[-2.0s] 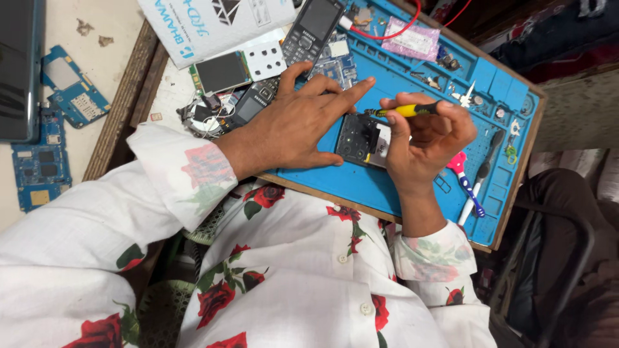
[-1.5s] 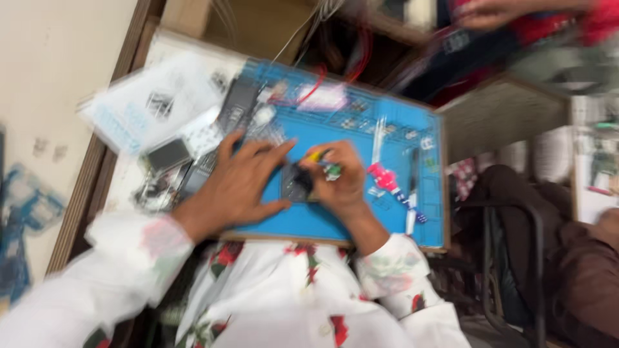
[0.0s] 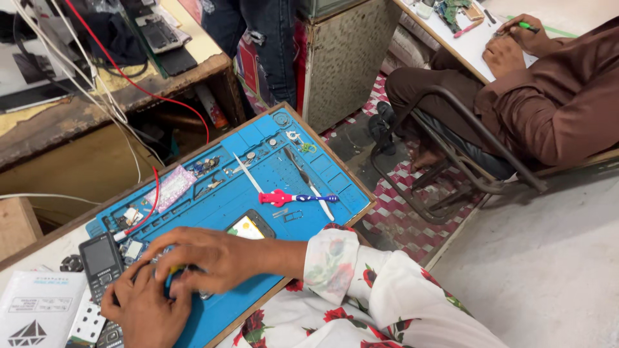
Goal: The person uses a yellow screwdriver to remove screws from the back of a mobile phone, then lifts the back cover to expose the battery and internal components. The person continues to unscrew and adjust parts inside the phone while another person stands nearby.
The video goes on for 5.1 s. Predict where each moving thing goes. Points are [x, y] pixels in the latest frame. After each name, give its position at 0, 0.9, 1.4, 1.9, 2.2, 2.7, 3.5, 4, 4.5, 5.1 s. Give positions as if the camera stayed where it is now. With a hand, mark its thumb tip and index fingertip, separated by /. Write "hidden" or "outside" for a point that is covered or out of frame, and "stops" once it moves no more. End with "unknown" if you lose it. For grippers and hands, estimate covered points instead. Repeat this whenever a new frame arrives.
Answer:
yellow and black screwdriver: [174, 272] [173, 255] [182, 259] [179, 259] [192, 242] [204, 217] [196, 242] [190, 244] [170, 262] [174, 251]
left hand: [186, 278]/[170, 263] [191, 271]/[182, 259] [190, 274]/[181, 260] [191, 277]/[182, 266] [195, 278]/[189, 266] [179, 264]/[176, 259] [215, 291]/[182, 269] [217, 291]/[186, 268] [192, 273]/[175, 254] [185, 273]/[179, 256]
right hand: [181, 287]/[175, 273] [177, 259]/[169, 248] [182, 269]/[185, 249] [191, 282]/[188, 257] [194, 249]/[198, 223] [206, 224]/[212, 190] [200, 248]/[199, 226] [192, 253]/[188, 231] [184, 265]/[170, 254] [174, 259]/[174, 243]

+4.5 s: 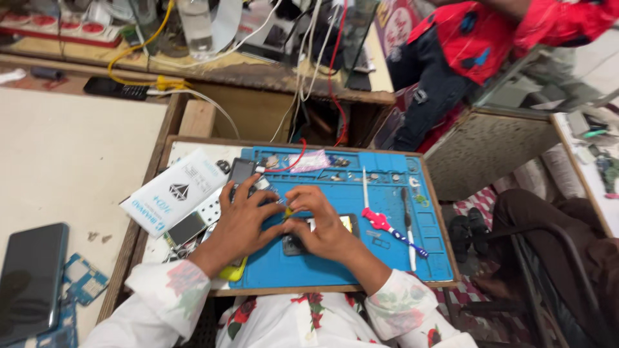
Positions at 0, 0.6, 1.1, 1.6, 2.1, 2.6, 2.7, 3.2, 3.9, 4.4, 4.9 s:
yellow and black screwdriver: [288, 212] [296, 207] [296, 208] [294, 214] [290, 216] [288, 209] [294, 213] [302, 210] [321, 201] [324, 198] [330, 211]
left hand: [283, 232]/[281, 210] [277, 229]/[279, 213] [279, 230]/[282, 218] [279, 229]/[281, 221] [280, 228]/[283, 218] [275, 225]/[279, 212] [280, 226]/[281, 215] [282, 234]/[281, 222] [284, 226]/[282, 220] [291, 227]/[288, 217] [298, 261]/[286, 227]
right hand: [291, 221]/[296, 206] [290, 212]/[303, 201] [296, 213]/[306, 201] [298, 219]/[305, 208] [290, 221]/[297, 214] [290, 222]/[295, 206] [287, 223]/[298, 204] [301, 216]/[316, 195] [315, 205]/[341, 191] [318, 202]/[345, 187] [326, 216]/[347, 201]

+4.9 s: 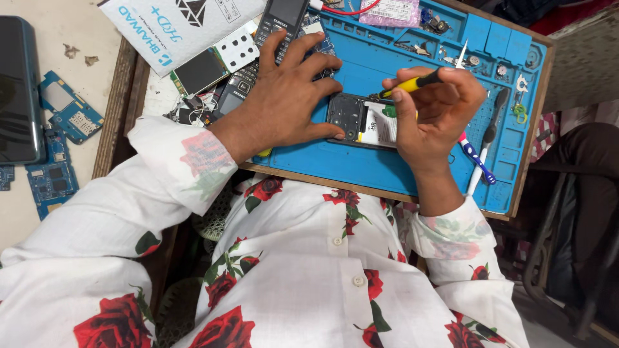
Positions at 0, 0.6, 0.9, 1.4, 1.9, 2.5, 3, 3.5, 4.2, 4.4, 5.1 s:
yellow and black screwdriver: [406, 86] [405, 84] [397, 80] [375, 77] [377, 86] [382, 75] [385, 75] [390, 78] [381, 86] [384, 82] [403, 83]
left hand: [337, 139]/[333, 93] [339, 137]/[335, 92] [339, 134]/[332, 88] [333, 129]/[330, 84] [334, 129]/[331, 84] [352, 107]/[353, 81] [351, 106]/[351, 89] [351, 105]/[352, 89] [351, 106]/[352, 89] [351, 106]/[351, 89] [354, 112]/[355, 92]
right hand: [396, 92]/[441, 77] [394, 90]/[437, 74] [377, 88]/[422, 68] [366, 92]/[391, 72] [362, 94]/[391, 78] [369, 89]/[403, 66] [376, 87]/[404, 62] [381, 86]/[411, 72] [376, 92]/[406, 79] [385, 90]/[407, 76] [389, 86]/[436, 76]

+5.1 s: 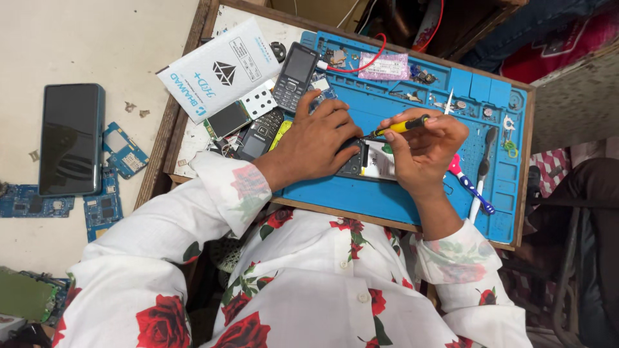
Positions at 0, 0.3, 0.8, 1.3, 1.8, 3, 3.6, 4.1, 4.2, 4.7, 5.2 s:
yellow and black screwdriver: [398, 128] [394, 129] [390, 127] [390, 127] [403, 125] [400, 135] [390, 155] [391, 158] [391, 159] [392, 159] [389, 171]
left hand: [357, 153]/[357, 135] [357, 153]/[356, 136] [358, 153]/[357, 136] [358, 154]/[357, 136] [359, 153]/[357, 138] [345, 151]/[344, 138] stops
right hand: [386, 131]/[424, 122] [385, 132]/[421, 123] [379, 138]/[417, 120] [384, 137]/[411, 119] [388, 128]/[433, 116] [382, 138]/[430, 117] [375, 159]/[415, 140] [376, 162]/[416, 144] [377, 164]/[415, 145] [378, 164]/[418, 145] [375, 175]/[414, 162]

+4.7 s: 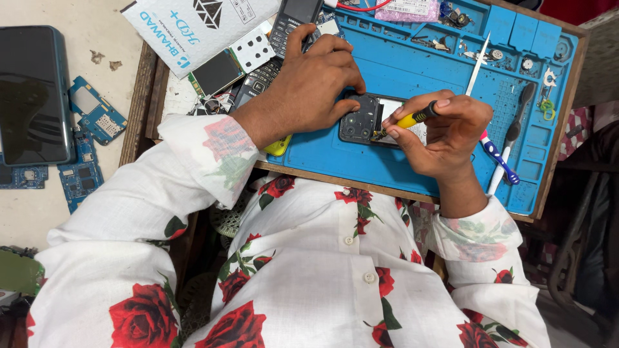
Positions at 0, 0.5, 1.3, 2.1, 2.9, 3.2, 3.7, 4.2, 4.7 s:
yellow and black screwdriver: [407, 121] [403, 135] [406, 132] [400, 132] [385, 120] [386, 119] [389, 117] [427, 114] [418, 120]
left hand: [354, 111]/[354, 94] [353, 110]/[355, 94] [356, 117]/[361, 107] [356, 133]/[365, 124] [355, 131]/[362, 121] [354, 132]/[360, 125] [356, 133]/[359, 128] [360, 141]/[363, 136] [360, 125]/[361, 127]
right hand: [390, 126]/[440, 104] [386, 139]/[435, 126] [393, 139]/[445, 124] [396, 151]/[426, 136] [385, 128]/[404, 114] [384, 131]/[402, 115] [381, 124]/[411, 110] [411, 119]/[464, 106] [404, 125]/[454, 110]

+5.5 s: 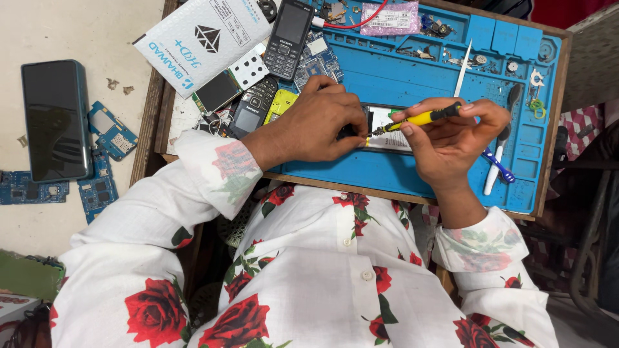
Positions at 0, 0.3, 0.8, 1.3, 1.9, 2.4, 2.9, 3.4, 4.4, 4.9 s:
yellow and black screwdriver: [420, 119] [428, 111] [428, 110] [428, 111] [407, 114] [407, 116] [399, 113] [385, 121] [391, 117] [399, 113]
left hand: [360, 145]/[358, 137] [368, 126]/[362, 119] [367, 132]/[362, 124] [368, 136]/[368, 120] [350, 145]/[357, 107] stops
right hand: [406, 122]/[459, 110] [414, 115]/[467, 108] [416, 113]/[468, 106] [413, 113]/[465, 107] [396, 121]/[439, 108] [397, 123]/[438, 112] [389, 121]/[424, 103] [376, 143]/[403, 119] [384, 129]/[417, 111] [385, 117]/[428, 90]

